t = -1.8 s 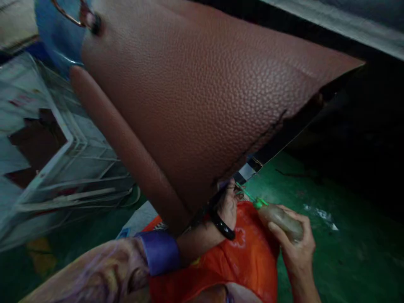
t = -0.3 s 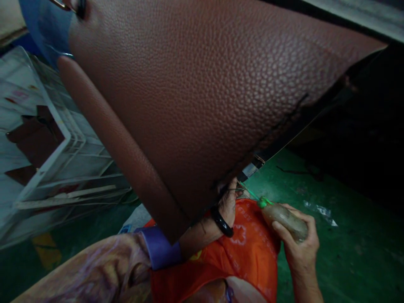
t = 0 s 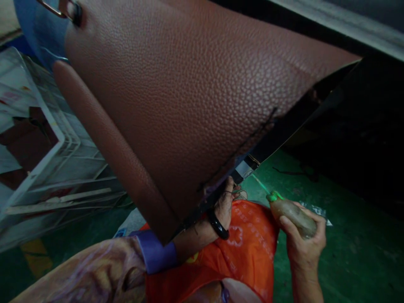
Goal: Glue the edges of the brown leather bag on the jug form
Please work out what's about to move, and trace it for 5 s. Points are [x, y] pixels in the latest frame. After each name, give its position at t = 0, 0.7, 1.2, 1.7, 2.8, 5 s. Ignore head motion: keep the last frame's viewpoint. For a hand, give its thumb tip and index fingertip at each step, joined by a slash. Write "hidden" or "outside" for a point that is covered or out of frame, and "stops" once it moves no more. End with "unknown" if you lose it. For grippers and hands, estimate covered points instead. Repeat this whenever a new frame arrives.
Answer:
brown leather bag: [186, 97] [189, 100] [190, 97] [190, 92] hidden [206, 87]
glue bottle with green nozzle: [292, 217] [294, 219] [283, 215] [278, 216] [279, 220] [251, 242]
left hand: [230, 176]/[238, 184] [238, 189]/[242, 192] [226, 190]/[235, 197] [225, 190]/[235, 191] unknown
right hand: [279, 215]/[299, 215] [281, 217]/[302, 215] [271, 216]/[288, 212] [266, 217]/[283, 211] [270, 222]/[283, 214] [244, 243]/[257, 235]

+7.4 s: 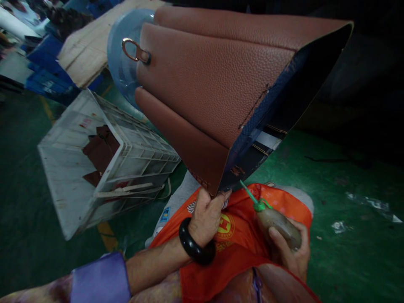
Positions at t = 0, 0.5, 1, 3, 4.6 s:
brown leather bag: [227, 84] [224, 87] [235, 94] [226, 90] [223, 98]
glue bottle with green nozzle: [278, 226] [271, 234] [285, 231] hidden [286, 208]
right hand: [270, 225]/[282, 222] [265, 237]/[274, 226] [283, 234]/[288, 227] unknown

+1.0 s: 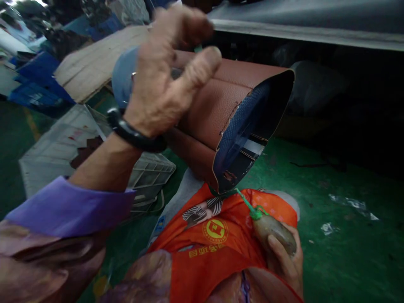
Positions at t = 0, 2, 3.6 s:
glue bottle with green nozzle: [273, 231] hidden [273, 209]
left hand: [197, 35]/[203, 34] [223, 179]/[224, 176] [238, 198]/[232, 191]

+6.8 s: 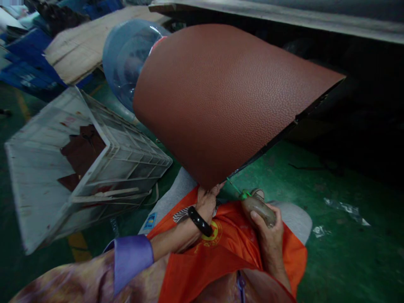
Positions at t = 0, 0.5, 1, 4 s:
brown leather bag: [221, 97] [217, 99] [220, 98] [201, 111]
glue bottle with green nozzle: [259, 210] [269, 202] [261, 207] hidden
left hand: [220, 182]/[221, 183] [218, 183]/[219, 182] [221, 181]/[223, 184] [268, 102]/[263, 78]
right hand: [252, 210]/[263, 207] [263, 200]/[276, 201] [255, 209]/[265, 205] unknown

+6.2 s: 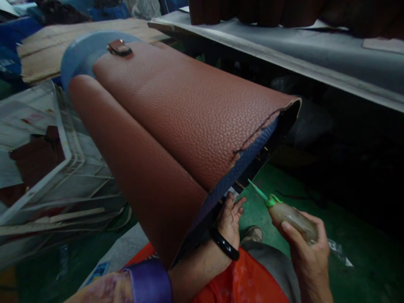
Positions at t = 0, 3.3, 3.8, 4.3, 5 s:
brown leather bag: [180, 139] hidden hidden [183, 121] [182, 124]
glue bottle with green nozzle: [292, 222] [280, 238] [282, 236] [282, 236] [270, 240]
right hand: [283, 220]/[298, 217] [268, 237]/[284, 233] [270, 234]/[286, 232] [270, 234]/[286, 230] [261, 241]/[274, 234]

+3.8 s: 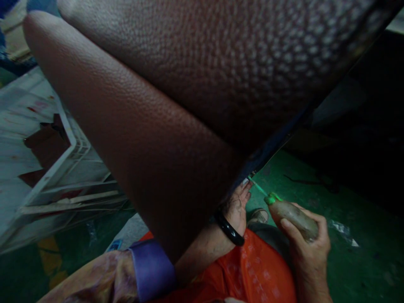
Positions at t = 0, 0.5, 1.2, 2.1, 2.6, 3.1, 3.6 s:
brown leather bag: hidden [185, 98] [184, 101] [185, 99] [185, 97] [182, 91] [184, 89]
glue bottle with green nozzle: [294, 220] [294, 219] [280, 222] [291, 215] [285, 219] [280, 222] [279, 222]
right hand: [280, 218]/[297, 215] [281, 217]/[298, 213] [271, 224]/[284, 217] [283, 216]/[297, 212] [277, 220]/[289, 212] [272, 224]/[283, 214] [272, 226]/[282, 215]

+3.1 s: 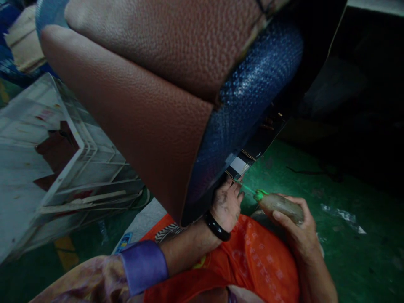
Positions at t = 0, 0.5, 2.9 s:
glue bottle with green nozzle: [281, 209] [281, 209] [285, 220]
right hand: [274, 211]/[285, 202] [273, 213]/[283, 202] [275, 221]/[294, 218]

